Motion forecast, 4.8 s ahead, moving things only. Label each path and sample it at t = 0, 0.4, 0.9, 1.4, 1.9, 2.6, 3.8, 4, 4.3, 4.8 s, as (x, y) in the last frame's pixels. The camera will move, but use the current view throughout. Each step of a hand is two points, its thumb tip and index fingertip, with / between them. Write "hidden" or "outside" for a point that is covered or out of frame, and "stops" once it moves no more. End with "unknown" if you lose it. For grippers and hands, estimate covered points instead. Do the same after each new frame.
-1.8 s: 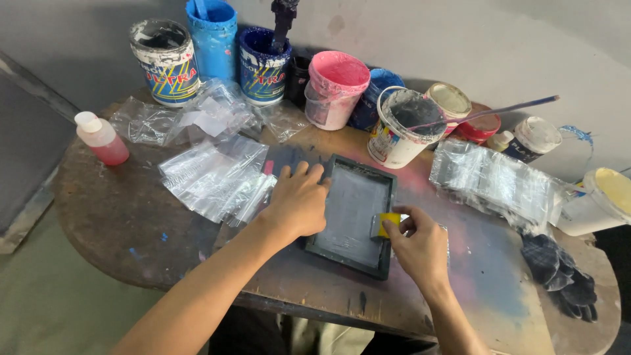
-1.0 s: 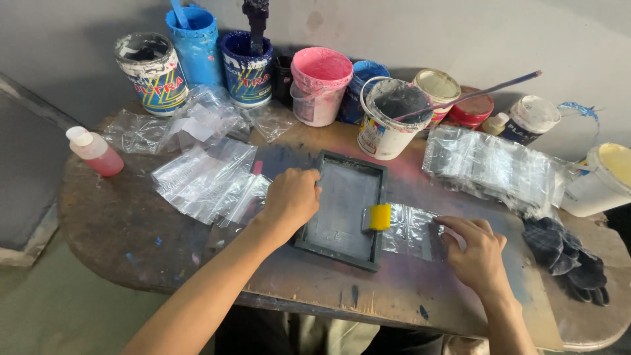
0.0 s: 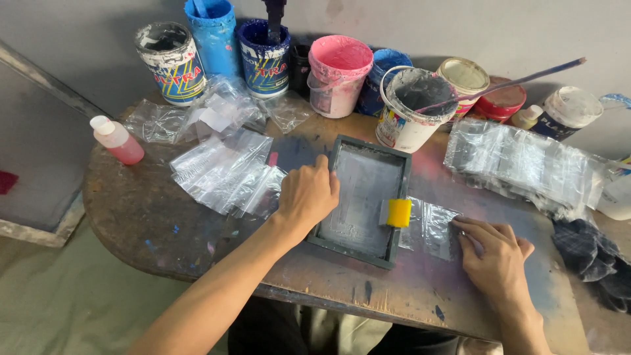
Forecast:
small dark screen-printing frame: (361, 199) (364, 197) (361, 199) (339, 162) (323, 184) (317, 191) stops
small yellow squeegee: (396, 213) (398, 214) (397, 215) (381, 163) (362, 188) (352, 197) stops
left hand: (332, 173)/(322, 175) (333, 172)/(324, 172) (331, 174)/(321, 178) (300, 135)/(288, 143) (291, 155)/(281, 164) (288, 163)/(277, 174) stops

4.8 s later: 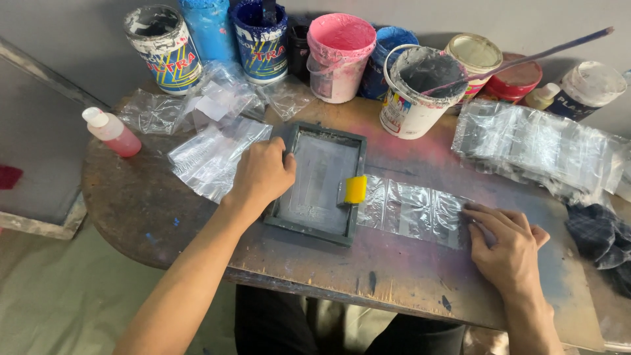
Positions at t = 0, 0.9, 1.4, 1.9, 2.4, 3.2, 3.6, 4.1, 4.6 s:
small yellow squeegee: (353, 190) (354, 190) (350, 188) (328, 155) (326, 158) (320, 157) (316, 155) (301, 211) (326, 145)
left hand: (288, 155)/(279, 164) (288, 158)/(290, 140) (284, 156)/(290, 145) (278, 156)/(287, 143) (279, 156)/(285, 147) (280, 158)/(287, 144) (279, 156)/(285, 143) (284, 156)/(286, 153) (278, 159)/(284, 146)
right hand: (473, 228)/(465, 214) (432, 204)/(426, 196) (353, 190)/(364, 196) (334, 153)/(342, 149) (325, 163)/(329, 157) (327, 160)/(328, 151) (324, 157)/(320, 155) (322, 207)/(307, 212) (330, 145)/(327, 138)

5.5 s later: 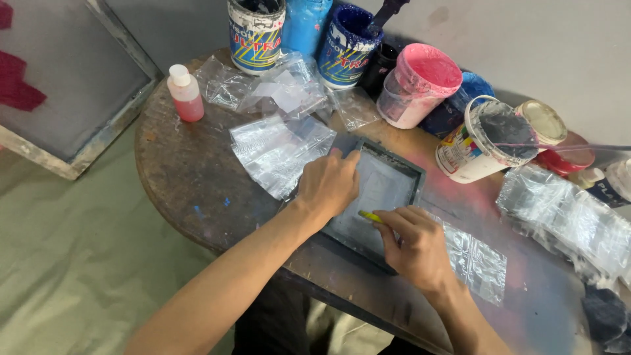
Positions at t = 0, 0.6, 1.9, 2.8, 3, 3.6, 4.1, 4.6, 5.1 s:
small yellow squeegee: (371, 217) (357, 242) (380, 181) (384, 160) (382, 166) (375, 200) (367, 183) (360, 226) (385, 169)
left hand: (352, 169)/(354, 156) (351, 167)/(352, 161) (346, 168)/(350, 171) (349, 171)/(356, 158) (348, 170)/(354, 161) (344, 170)/(351, 168) (342, 168)/(356, 155) stops
right hand: (378, 221)/(374, 217) (364, 246)/(360, 242) (385, 186)/(381, 181) (389, 163)/(390, 158) (387, 169)/(386, 166) (380, 200)/(381, 201) (370, 185)/(370, 188) (382, 223)/(365, 226) (388, 170)/(388, 167)

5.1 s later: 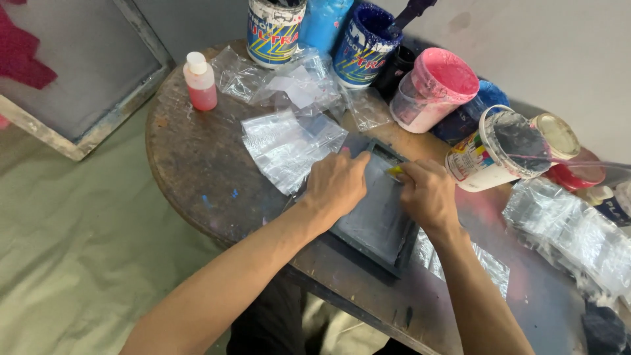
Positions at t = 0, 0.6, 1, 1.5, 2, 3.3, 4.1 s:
small yellow squeegee: (395, 173) (367, 232) (399, 172) (362, 234) (411, 204) (417, 217) (424, 219)
left hand: (352, 169)/(367, 159) (347, 168)/(357, 169) (352, 169)/(362, 169) (354, 169)/(361, 173) (351, 171)/(362, 167) (367, 172)/(353, 169) (367, 171)/(356, 176)
right hand: (398, 173)/(398, 170) (380, 235)/(373, 234) (405, 170)/(404, 168) (372, 238)/(364, 240) (420, 201)/(424, 197) (450, 238)/(450, 228) (437, 245)/(435, 230)

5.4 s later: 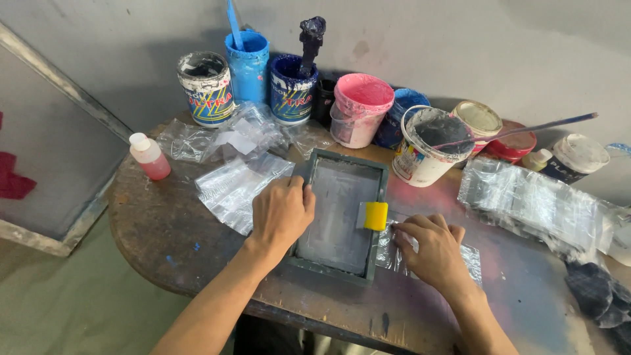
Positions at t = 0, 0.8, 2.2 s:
small dark screen-printing frame: (338, 214) (344, 183) (561, 320)
small yellow squeegee: (373, 216) (383, 175) (583, 314)
left hand: (306, 187)/(297, 197) (301, 149)/(292, 152) (512, 280)/(513, 296)
right hand: (398, 237)/(393, 232) (414, 230)/(416, 215) (604, 332)/(603, 328)

